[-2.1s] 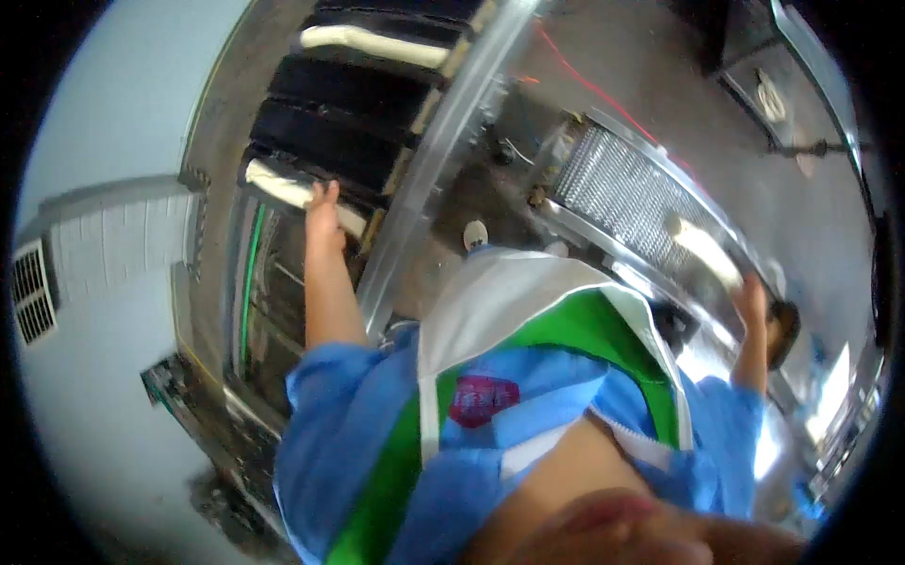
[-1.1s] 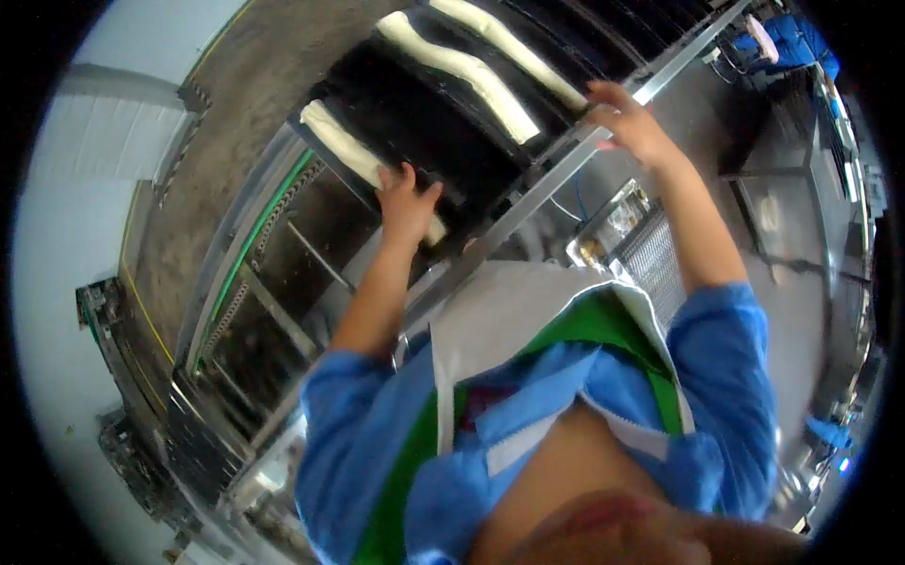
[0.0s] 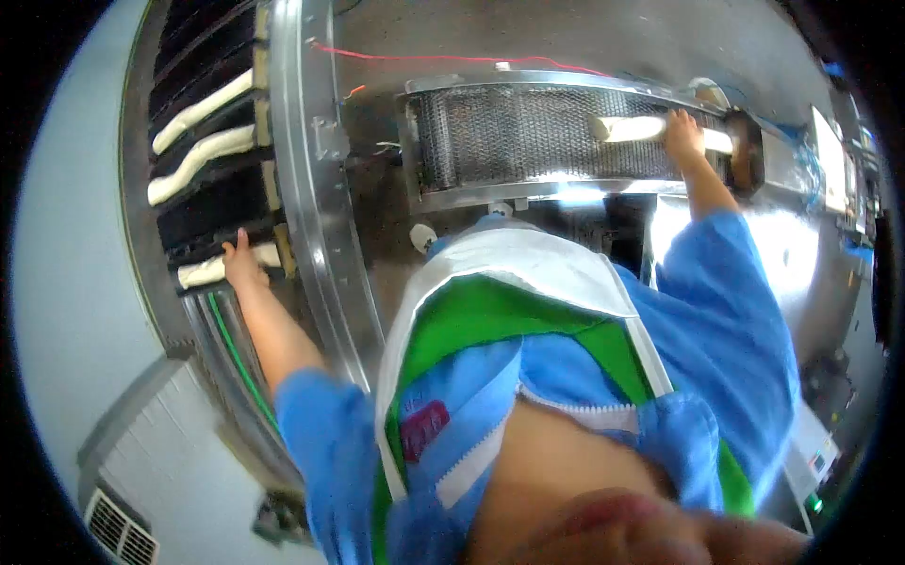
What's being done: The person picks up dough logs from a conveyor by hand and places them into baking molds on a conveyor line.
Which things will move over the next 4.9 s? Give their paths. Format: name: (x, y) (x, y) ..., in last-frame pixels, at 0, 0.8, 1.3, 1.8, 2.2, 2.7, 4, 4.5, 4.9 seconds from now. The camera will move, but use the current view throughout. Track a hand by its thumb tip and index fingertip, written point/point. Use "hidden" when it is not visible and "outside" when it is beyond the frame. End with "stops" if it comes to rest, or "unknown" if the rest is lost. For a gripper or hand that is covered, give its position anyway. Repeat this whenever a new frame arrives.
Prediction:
pale dough log: (198, 155) (198, 155) (198, 193) (189, 220) (182, 222) (182, 222) (182, 222) (182, 222) hidden
pale dough log: (660, 131) (116, 243) (184, 274) (184, 274) (184, 274) (184, 274) (184, 274) (184, 274) hidden
pale dough log: hidden hidden hidden hidden hidden (643, 47) (205, 164) stops
black five-slot baking mold: (209, 158) (188, 219) (180, 220) (190, 222) (202, 215) (204, 223) (175, 218) (175, 218) hidden
left hand: (240, 228)/(231, 238) (252, 278)/(229, 285) (256, 273)/(226, 279) (260, 285)/(230, 289) (257, 301)/(233, 302) (230, 308)/(229, 324) (193, 219)/(173, 234) outside outside
right hand: (674, 133)/(671, 117) (112, 248)/(123, 229) (205, 196)/(185, 188) (237, 188)/(213, 192) (551, 46)/(525, 17) (652, 53)/(647, 38) (308, 8)/(304, 1) outside (628, 24)/(639, 20)

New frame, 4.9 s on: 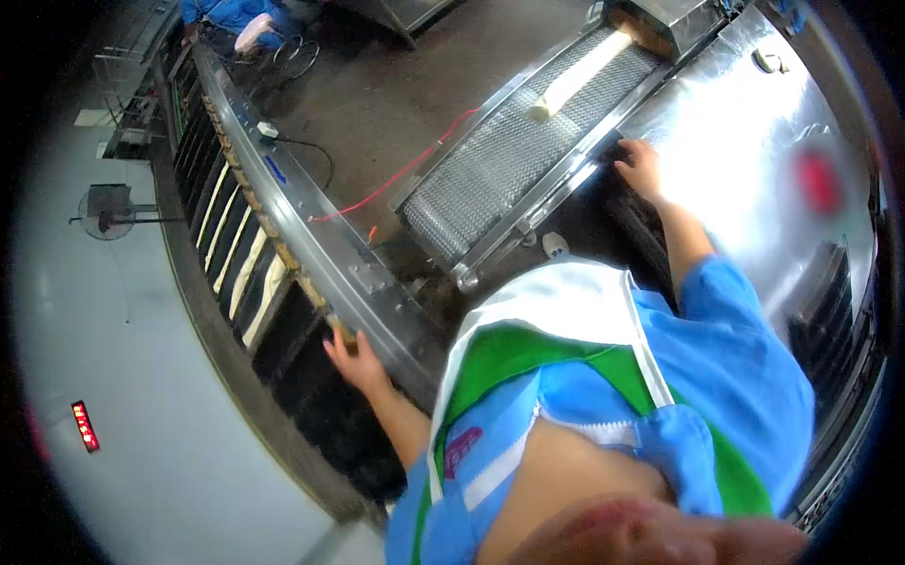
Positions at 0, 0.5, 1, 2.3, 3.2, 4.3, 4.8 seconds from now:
pale dough log: (583, 73) (583, 73) (543, 39) (545, 59) (332, 104) (354, 220) (353, 237)
pale dough log: hidden hidden (656, 3) (656, 3) (656, 3) (656, 3) (458, 47)
black five-slot baking mold: hidden hidden hidden hidden (316, 146) (312, 118) (317, 134)
left hand: (359, 334)/(336, 329) (379, 340)/(356, 341) (332, 105)/(319, 78) (486, 133)/(438, 81) (429, 305)/(405, 323) (352, 184)/(349, 213) (346, 209)/(350, 226)
right hand: (618, 160)/(623, 142) (578, 101)/(573, 81) (557, 35)/(537, 21) (561, 52)/(546, 50) (331, 102)/(314, 109) (591, 8)/outside (469, 38)/(450, 31)

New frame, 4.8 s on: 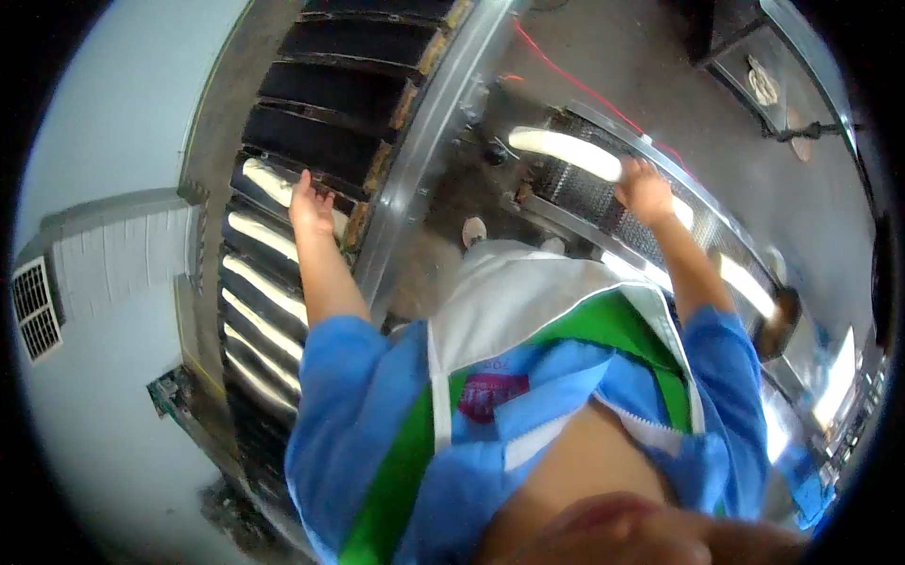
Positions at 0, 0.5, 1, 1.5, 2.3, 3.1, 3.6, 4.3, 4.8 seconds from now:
pale dough log: (291, 195) (281, 176) (277, 169) (287, 162) (282, 155) (289, 148) (278, 158) (283, 154) (286, 152)
pale dough log: (608, 165) outside (289, 93) stops
pale dough log: (747, 287) (747, 287) (747, 287) (747, 287) (408, 80) (291, 109) stops
pale dough log: hidden hidden hidden hidden hidden hidden (568, 175) (454, 96) (300, 120)
black five-slot baking mold: (337, 96) (334, 96) (333, 102) (332, 97) (333, 87) (344, 84) (332, 72) (346, 76) (352, 85)
left hand: (305, 172)/(305, 173) (324, 172)/(321, 175) (320, 173)/(318, 175) (309, 157)/(315, 159) (320, 139)/(318, 141) (326, 142)/(325, 133) (314, 136)/(310, 131) (323, 133)/(319, 136) (332, 138)/(324, 141)
right hand: (621, 190)/(626, 156) outside (449, 47)/(454, 30) (648, 194)/(658, 174) (478, 68)/(472, 73) (508, 95)/(509, 74) (573, 183)/(584, 160) (468, 88)/(472, 83) (313, 100)/(321, 87)

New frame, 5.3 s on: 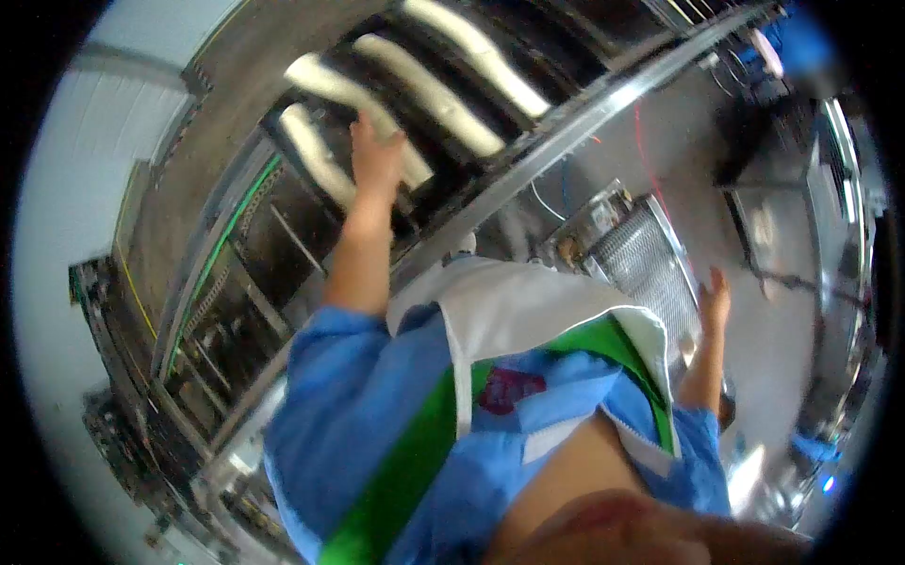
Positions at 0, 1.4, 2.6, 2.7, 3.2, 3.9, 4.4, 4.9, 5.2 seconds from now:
pale dough log: (366, 109) (328, 181) (217, 176) (217, 176) hidden hidden hidden hidden hidden
pale dough log: hidden (595, 46) (351, 65) (351, 65) (351, 65) hidden hidden hidden hidden
black five-slot baking mold: (431, 96) (376, 151) (269, 128) (269, 128) hidden hidden hidden hidden hidden
left hand: (397, 133)/(360, 114) (378, 169)/(352, 171) (664, 34)/(647, 20) (658, 64)/(643, 43) (747, 100)/(722, 72) (792, 129)/(778, 104) (744, 101)/(732, 78) (721, 89)/(715, 71) (686, 68)/(680, 51)
right hand: (706, 284)/(714, 267) (636, 49)/(607, 29) (786, 271)/(794, 271) (754, 340)/(764, 340) (753, 341)/(759, 342) (711, 413)/(729, 418) (710, 404)/(732, 415) stops

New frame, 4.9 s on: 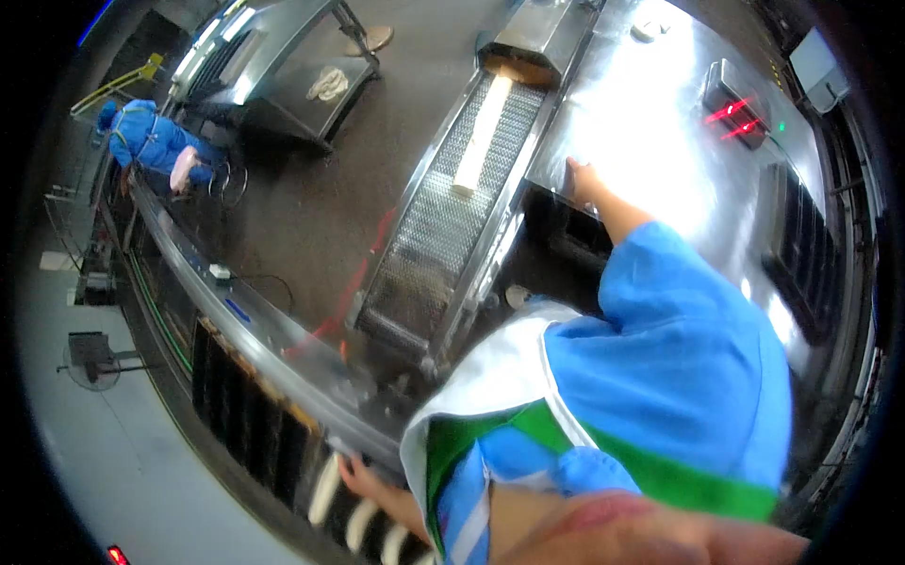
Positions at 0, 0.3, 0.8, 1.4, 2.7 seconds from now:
pale dough log: (484, 131) (484, 131) (484, 131) (434, 170) (339, 483)
black five-slot baking mold: (252, 417) (252, 417) (265, 491) (288, 546) (303, 506)
left hand: (353, 455)/(338, 453) (351, 456)/(338, 457) (368, 480)/(357, 489) (396, 527)/(389, 538) (393, 503)/(390, 504)
right hand: (581, 200)/(570, 159) (583, 199)/(571, 153) (490, 192)/(460, 175) (413, 203)/(409, 198) (359, 274)/(343, 259)

